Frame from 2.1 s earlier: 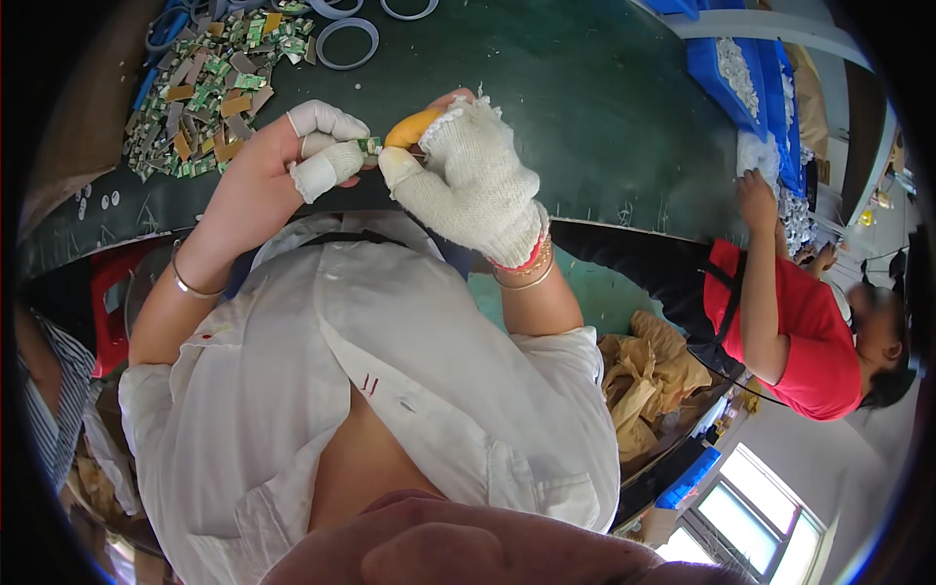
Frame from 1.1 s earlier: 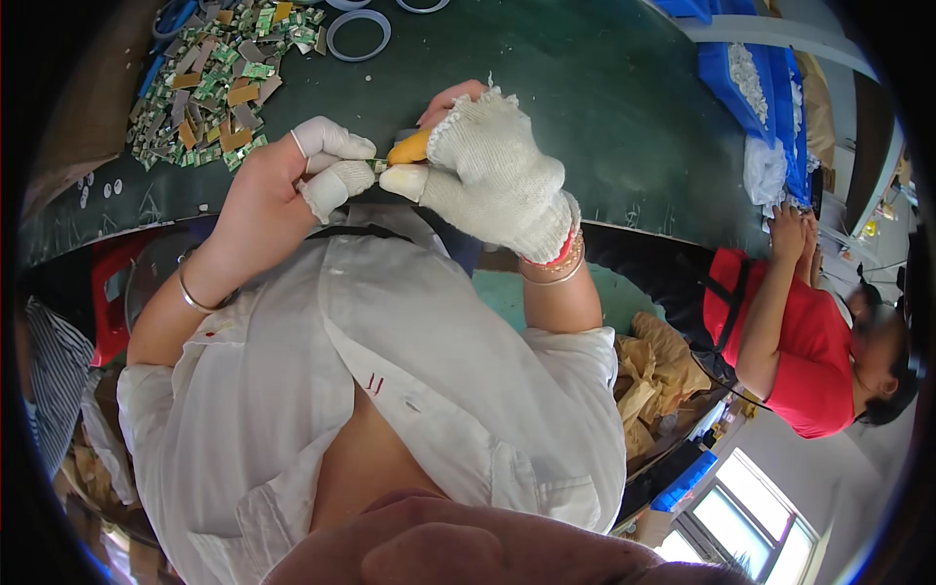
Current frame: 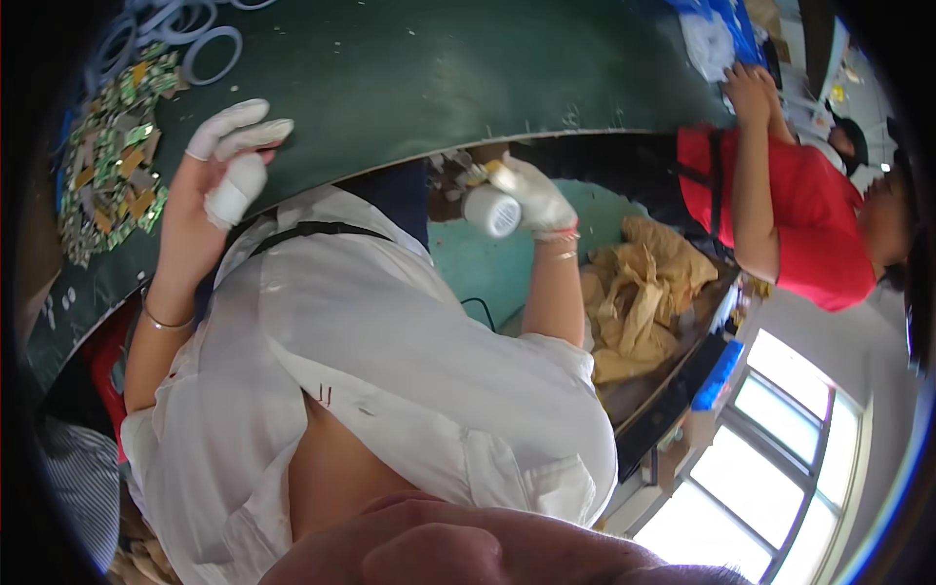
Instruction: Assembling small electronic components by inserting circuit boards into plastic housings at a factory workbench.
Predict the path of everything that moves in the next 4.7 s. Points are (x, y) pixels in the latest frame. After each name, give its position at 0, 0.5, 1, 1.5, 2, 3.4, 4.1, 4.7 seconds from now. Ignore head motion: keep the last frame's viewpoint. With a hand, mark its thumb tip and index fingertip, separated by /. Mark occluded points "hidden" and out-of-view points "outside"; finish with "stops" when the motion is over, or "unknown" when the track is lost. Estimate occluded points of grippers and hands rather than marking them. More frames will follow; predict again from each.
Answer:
white plastic housing: hidden hidden outside (281, 173) (202, 181) (231, 140) hidden hidden
gray plastic ring: (212, 56) (212, 56) (212, 56) (212, 56) (212, 56) (235, 137) hidden hidden
left hand: (263, 169)/(264, 105) (249, 159)/(260, 137) (232, 171)/(244, 168) (274, 200)/(272, 99) (224, 201)/(192, 119) (253, 182)/(221, 99) (234, 154)/(207, 96) (236, 150)/(207, 88)
right hand: (486, 170)/(474, 180) (604, 112)/(590, 120) outside (265, 183)/(283, 128) (266, 97)/(271, 80) (250, 152)/(282, 88) (191, 176)/(241, 122) (177, 183)/(229, 117)

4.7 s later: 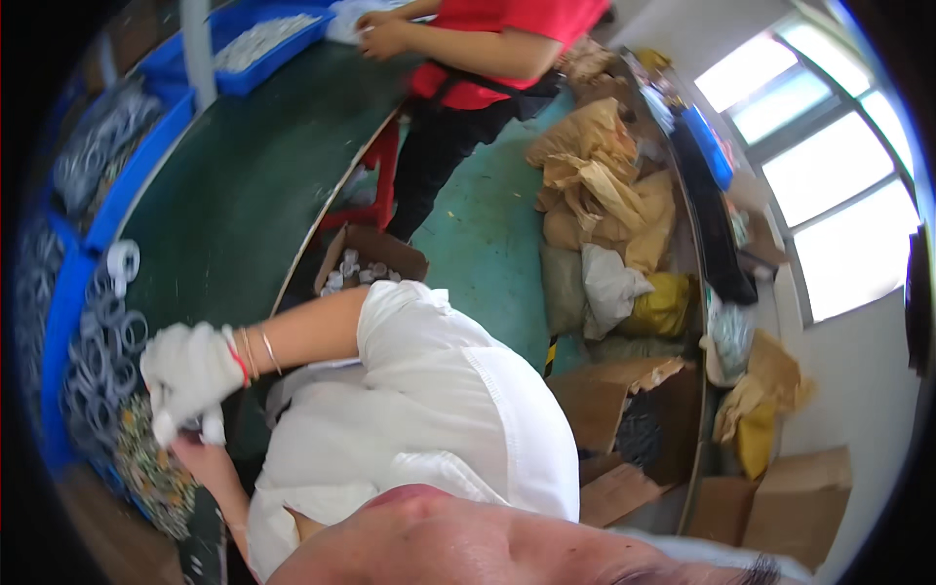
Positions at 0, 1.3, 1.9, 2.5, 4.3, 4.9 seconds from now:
white plastic housing: hidden (201, 313) (200, 361) (214, 363) hidden hidden
gray plastic ring: hidden (194, 315) (191, 358) hidden hidden hidden
left hand: (206, 405)/(165, 388) (203, 418)/(190, 406) (204, 412)/(192, 399) (210, 414)/(206, 398) (211, 416)/(209, 382) (159, 353)/(151, 344)
right hand: (177, 434)/(178, 390) (227, 360)/(213, 343) (206, 368)/(204, 360) (215, 391)/(211, 373) (303, 256)/(268, 276) (173, 347)/(164, 334)

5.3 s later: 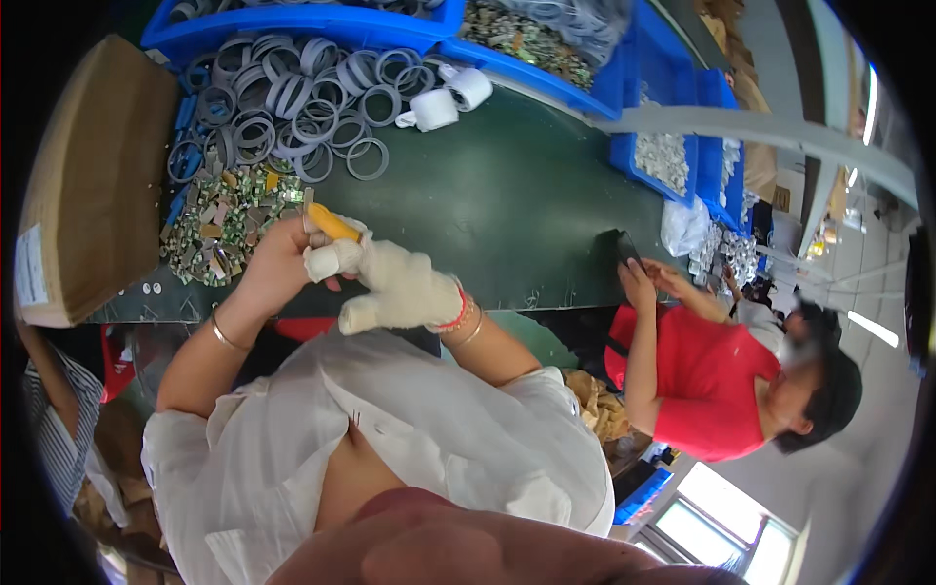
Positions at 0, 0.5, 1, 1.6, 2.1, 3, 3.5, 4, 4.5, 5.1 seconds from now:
left hand: (353, 252)/(358, 238) (323, 282)/(328, 255) (312, 286)/(321, 250) (393, 311)/(392, 265) (448, 230)/(436, 214) (436, 217)/(429, 202) (445, 151)/(451, 144) (491, 187)/(493, 177) (407, 115)/(418, 115) (389, 66)/(407, 71)
right hand: (341, 327)/(316, 267) (319, 349)/(315, 293) (313, 352)/(279, 301) (414, 363)/(401, 323) (531, 236)/(482, 236) (505, 184)/(439, 156) (493, 224)/(478, 176) (507, 204)/(493, 205) (458, 187)/(466, 190) (467, 196)/(469, 196)

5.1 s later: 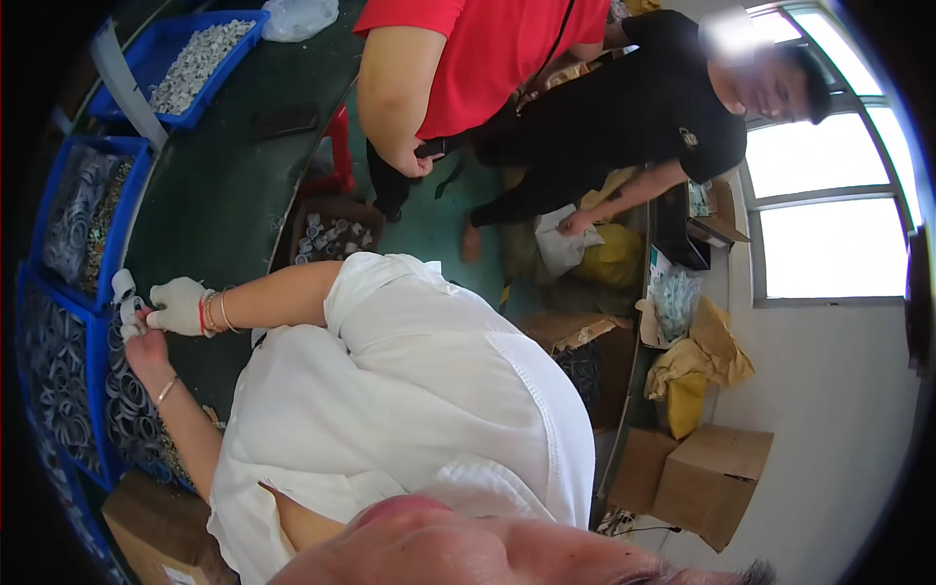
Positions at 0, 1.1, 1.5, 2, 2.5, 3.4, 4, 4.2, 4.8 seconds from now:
left hand: (131, 320)/(135, 305) (150, 298)/(155, 299) (179, 286)/(146, 290) (273, 457)/(271, 450) (266, 385)/(268, 385) (275, 392)/(251, 382) (272, 500)/(267, 494) (280, 495)/(276, 488) (308, 472)/(306, 467)
right hand: (156, 315)/(168, 301) (237, 349)/(221, 346) (180, 269)/(180, 276) (206, 344)/(203, 342) (255, 358)/(261, 362) (286, 376)/(273, 371) (293, 124)/(291, 166) (495, 9)/(433, 56) outside

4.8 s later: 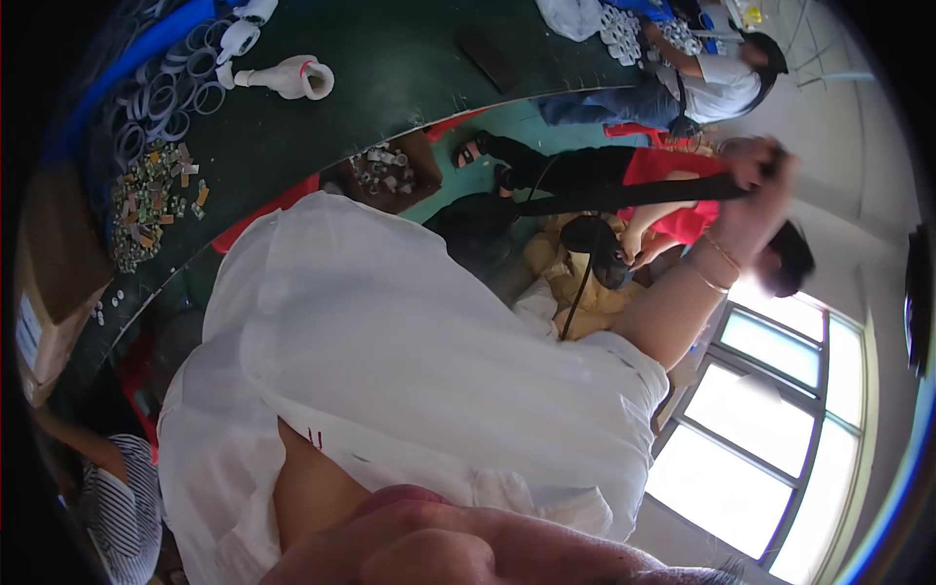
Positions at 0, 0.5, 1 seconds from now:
left hand: (208, 325)/(208, 318) (272, 376)/(270, 373) (257, 412)/(254, 413)
right hand: (788, 158)/(760, 156) (498, 309)/(501, 306) outside

